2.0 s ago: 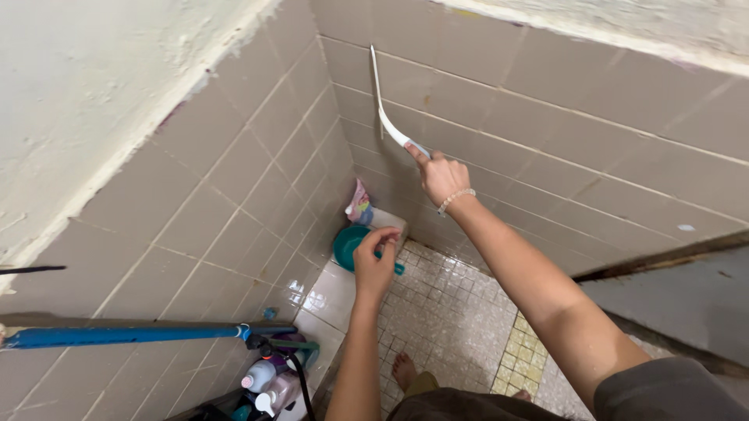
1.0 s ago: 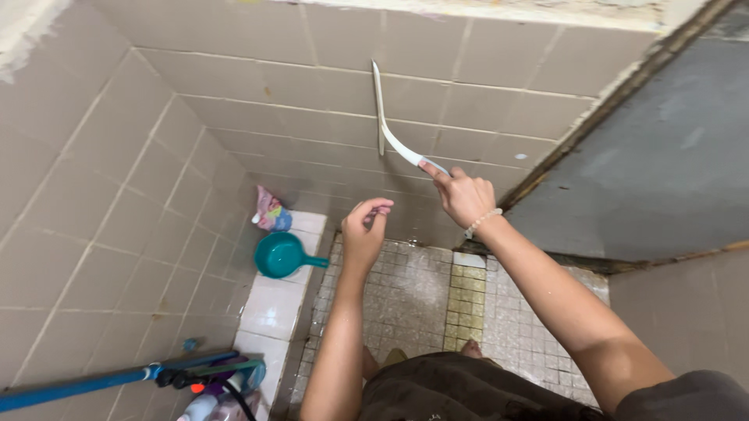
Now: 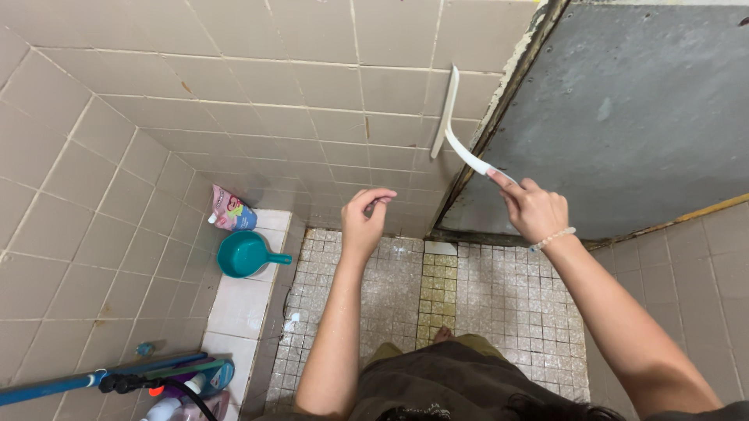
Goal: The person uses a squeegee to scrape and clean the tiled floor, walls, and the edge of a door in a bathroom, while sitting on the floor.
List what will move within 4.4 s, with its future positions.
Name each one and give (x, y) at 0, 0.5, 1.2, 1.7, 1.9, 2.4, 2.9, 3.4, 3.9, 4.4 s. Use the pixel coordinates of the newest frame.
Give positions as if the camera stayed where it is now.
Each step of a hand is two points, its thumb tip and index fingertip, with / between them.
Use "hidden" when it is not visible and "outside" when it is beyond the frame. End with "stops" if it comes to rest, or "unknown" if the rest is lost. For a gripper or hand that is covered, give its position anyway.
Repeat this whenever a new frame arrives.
white squeegee with gray grip: (458, 146) (487, 158) (326, 189) (188, 183) (184, 178) (211, 167) (236, 167) (257, 178) (312, 182) (382, 189)
left hand: (382, 199)/(392, 192) (380, 202)/(390, 195) (298, 252)/(302, 241) (226, 305)/(228, 296) (219, 306)/(220, 296) (216, 303)/(219, 292) (219, 301)/(221, 289) (225, 301)/(227, 291) (269, 278)/(273, 266) (326, 256)/(331, 247)
right hand: (505, 194)/(491, 173) (528, 207)/(518, 187) (376, 224)/(360, 207) (244, 210)/(220, 192) (234, 205)/(213, 189) (251, 198)/(231, 179) (273, 194)/(255, 178) (294, 203)/(280, 190) (352, 211)/(335, 196) (424, 223)/(407, 205)

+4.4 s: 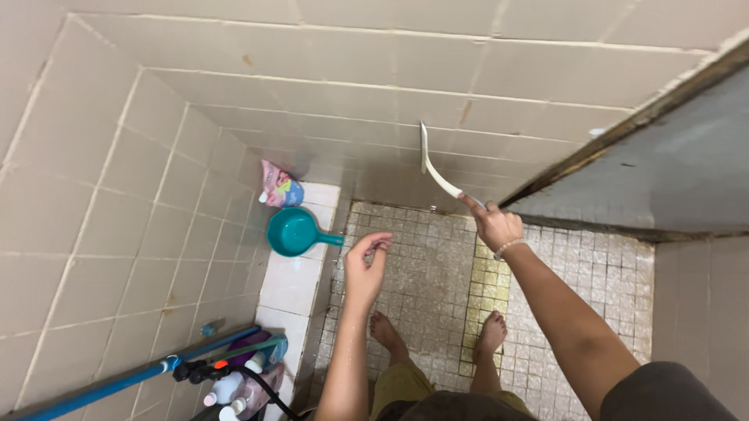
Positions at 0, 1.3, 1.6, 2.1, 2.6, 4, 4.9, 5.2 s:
white squeegee with gray grip: (435, 174) (549, 213) (549, 219) (427, 214) (320, 195) (268, 169) (289, 174) (317, 184)
left hand: (382, 245)/(388, 236) (471, 238)/(481, 230) (464, 241)/(474, 232) (385, 258)/(391, 248) (299, 305)/(303, 293) (282, 335)/(285, 322) (281, 345)/(284, 332) (284, 343)/(287, 330)
right hand: (478, 215)/(462, 194) (582, 263)/(575, 240) (572, 273)/(570, 251) (463, 256)/(455, 237) (359, 228)/(347, 211) (318, 197)/(296, 183) (339, 200)/(317, 186) (367, 211)/(346, 197)

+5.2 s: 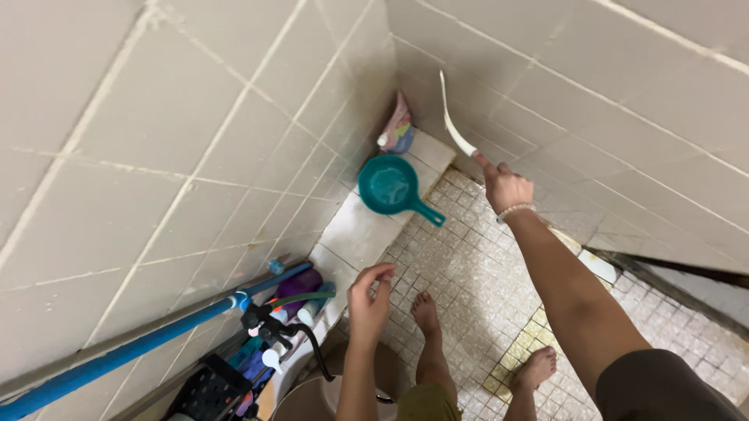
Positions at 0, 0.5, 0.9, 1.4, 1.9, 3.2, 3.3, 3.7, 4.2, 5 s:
white squeegee with gray grip: (452, 129) (499, 174) (546, 200) (645, 246) (746, 339) hidden hidden hidden hidden outside
left hand: (387, 277)/(393, 266) (420, 282)/(428, 272) (460, 284)/(471, 275) (546, 297)/(561, 291) (692, 351)/(708, 351) outside outside outside outside outside
right hand: (494, 176)/(477, 153) (540, 221)/(526, 201) (586, 255)/(575, 232) (679, 312)/(669, 286) (748, 415)/outside unknown

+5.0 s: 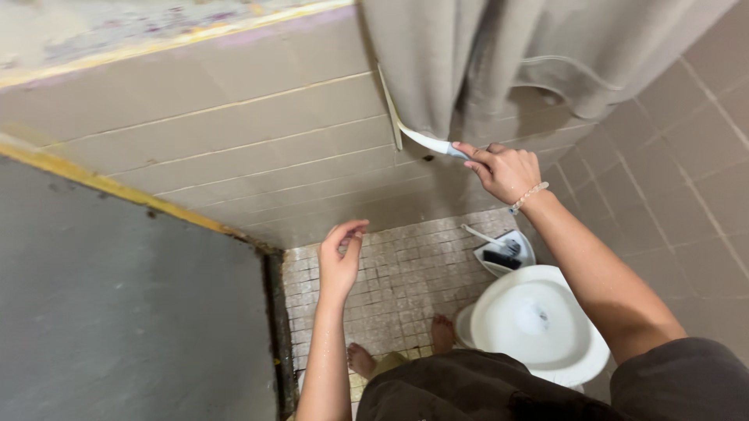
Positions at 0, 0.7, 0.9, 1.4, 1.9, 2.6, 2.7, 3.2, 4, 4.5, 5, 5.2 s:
white squeegee with gray grip: (414, 136) (545, 131) (586, 144) (633, 138) (552, 175) (285, 182) (261, 168) (222, 151) (250, 147) (303, 149) (255, 179) (249, 178)
gray fabric curtain: (527, 53) (566, 64) (490, 66) (456, 68) (483, 51) stops
left hand: (358, 233)/(364, 222) (433, 217)/(443, 206) (446, 214)/(455, 204) (451, 212)/(462, 202) (426, 216)/(435, 206) (297, 248)/(298, 236) (283, 256)/(284, 243) (253, 297)/(254, 284) (263, 289)/(265, 274) (300, 266)/(302, 253) (317, 260)/(320, 246) (304, 274)/(305, 260)
right hand: (467, 164)/(456, 144) (595, 164)/(587, 144) (623, 166)/(614, 147) (657, 180)/(662, 161) (577, 218)/(581, 210) (342, 203)/(326, 184) (319, 192)/(303, 173) (270, 169)/(253, 153) (301, 171)/(286, 154) (349, 171)/(337, 155) (306, 201)/(289, 184) (292, 199)/(277, 182)

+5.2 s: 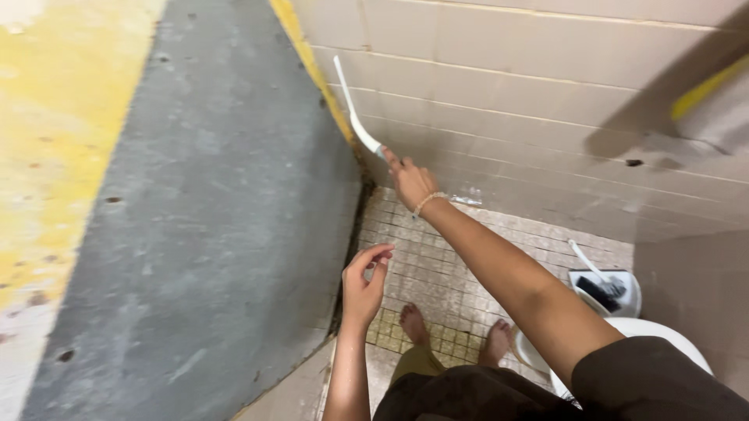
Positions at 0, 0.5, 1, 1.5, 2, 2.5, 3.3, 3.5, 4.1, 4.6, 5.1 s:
white squeegee with gray grip: (359, 131) (335, 128) (373, 133) (397, 144) (346, 154) (403, 145) (401, 154) (381, 153) (440, 145) (492, 155) (544, 172)
left hand: (383, 259)/(390, 246) (352, 265)/(358, 251) (360, 265)/(366, 251) (373, 263)/(380, 250) (380, 258)/(387, 245) (350, 260)/(357, 249) (342, 259)/(349, 247) (343, 258)/(350, 246) (379, 257)/(388, 246) (420, 265)/(429, 255) (469, 280)/(480, 269)
right hand: (392, 171)/(384, 147) (366, 166)/(358, 143) (401, 172)/(395, 149) (428, 185)/(422, 162) (387, 188)/(376, 171) (430, 185)/(427, 164) (417, 194)/(417, 172) (413, 196)/(409, 175) (474, 191)/(470, 170) (525, 205)/(523, 182) (578, 219)/(576, 196)

